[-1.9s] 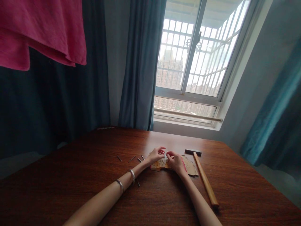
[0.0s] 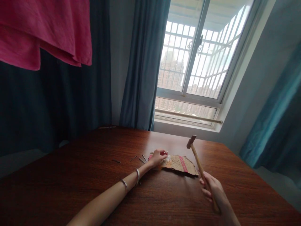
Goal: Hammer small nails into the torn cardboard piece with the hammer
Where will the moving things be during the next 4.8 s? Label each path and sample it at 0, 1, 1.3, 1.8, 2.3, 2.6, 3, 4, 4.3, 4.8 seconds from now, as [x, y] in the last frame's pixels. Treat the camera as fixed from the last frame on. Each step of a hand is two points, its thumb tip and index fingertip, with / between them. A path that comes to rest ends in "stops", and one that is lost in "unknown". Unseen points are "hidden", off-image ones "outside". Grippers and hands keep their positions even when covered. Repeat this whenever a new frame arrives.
wooden-handled hammer: [200, 168] [181, 169] stops
right hand: [202, 173]/[199, 172] [185, 176]/[183, 169] [184, 176]/[183, 168] [185, 176]/[182, 168] [184, 175]/[182, 168] stops

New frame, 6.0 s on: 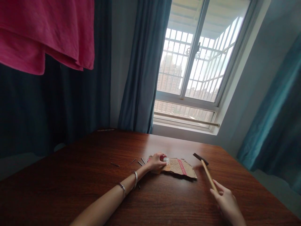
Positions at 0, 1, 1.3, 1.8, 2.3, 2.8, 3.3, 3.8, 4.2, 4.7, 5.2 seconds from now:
small thin nail: [115, 164] [115, 164] [115, 164] [115, 164] [115, 164] [115, 164] [115, 164] [115, 164] [148, 158] [166, 168] [173, 159]
left hand: [166, 164]/[166, 159] [166, 164]/[166, 159] [165, 164]/[166, 159] [165, 164]/[166, 157] [165, 164]/[166, 151] [132, 157]/[126, 163] [119, 163]/[112, 168] [114, 167]/[114, 164] [148, 159]/[146, 161] [166, 167]/[164, 170] [160, 154]/[162, 152]
right hand: [212, 187]/[213, 181] [213, 195]/[211, 184] [214, 197]/[211, 189] [183, 165]/[179, 161] [178, 165]/[176, 164] [178, 165]/[176, 164] [179, 166]/[176, 164] [179, 166]/[176, 164] [172, 164]/[169, 163] [167, 166]/[163, 165] [173, 159]/[171, 158]

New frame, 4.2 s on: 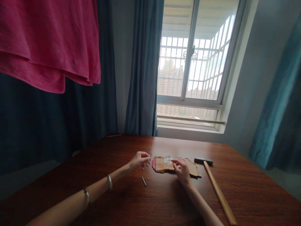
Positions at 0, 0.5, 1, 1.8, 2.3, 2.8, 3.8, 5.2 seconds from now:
wooden-handled hammer: [214, 182] [214, 182] [214, 182] [214, 182] [214, 182] [214, 182] [214, 181] [183, 169]
small thin nail: [150, 156] [167, 164] [174, 157] [170, 156] stops
left hand: [151, 158]/[150, 160] [168, 164]/[167, 167] [162, 154]/[164, 151] [169, 156]/[171, 150] [171, 157]/[171, 156] stops
right hand: [174, 162]/[171, 161] [168, 163]/[166, 163] [175, 157]/[173, 157] [172, 156]/[169, 155] [172, 158]/[169, 158] [174, 158]/[171, 158] [216, 190]/[219, 196] [189, 181]/[186, 175]

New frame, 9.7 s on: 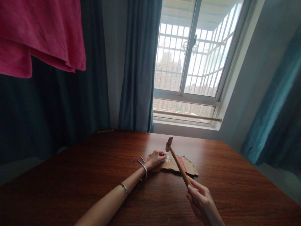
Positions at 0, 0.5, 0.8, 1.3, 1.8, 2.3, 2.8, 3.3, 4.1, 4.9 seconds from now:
wooden-handled hammer: [181, 169] [180, 171] [180, 171] [180, 171] [180, 171] [181, 170] [179, 170] [177, 171] [181, 169] [203, 176]
right hand: [188, 184]/[183, 175] [187, 185]/[182, 177] [187, 184]/[181, 177] [187, 185]/[182, 178] [187, 185]/[182, 176] [188, 184]/[183, 175] [186, 185]/[181, 176] [184, 187]/[179, 177] [188, 184]/[185, 174] [205, 186]/[208, 181]

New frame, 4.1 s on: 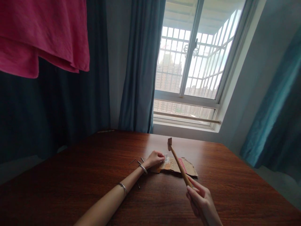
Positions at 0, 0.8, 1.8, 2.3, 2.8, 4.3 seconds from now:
wooden-handled hammer: [182, 170] [203, 177] [204, 180] stops
small thin nail: [134, 161] [134, 161] [134, 161] [133, 161] [132, 161] [172, 157]
right hand: [188, 185]/[185, 176] [205, 188]/[207, 182] [208, 192]/[210, 187] [189, 172]/[187, 163] [176, 165]/[172, 160] [174, 156]/[173, 156]

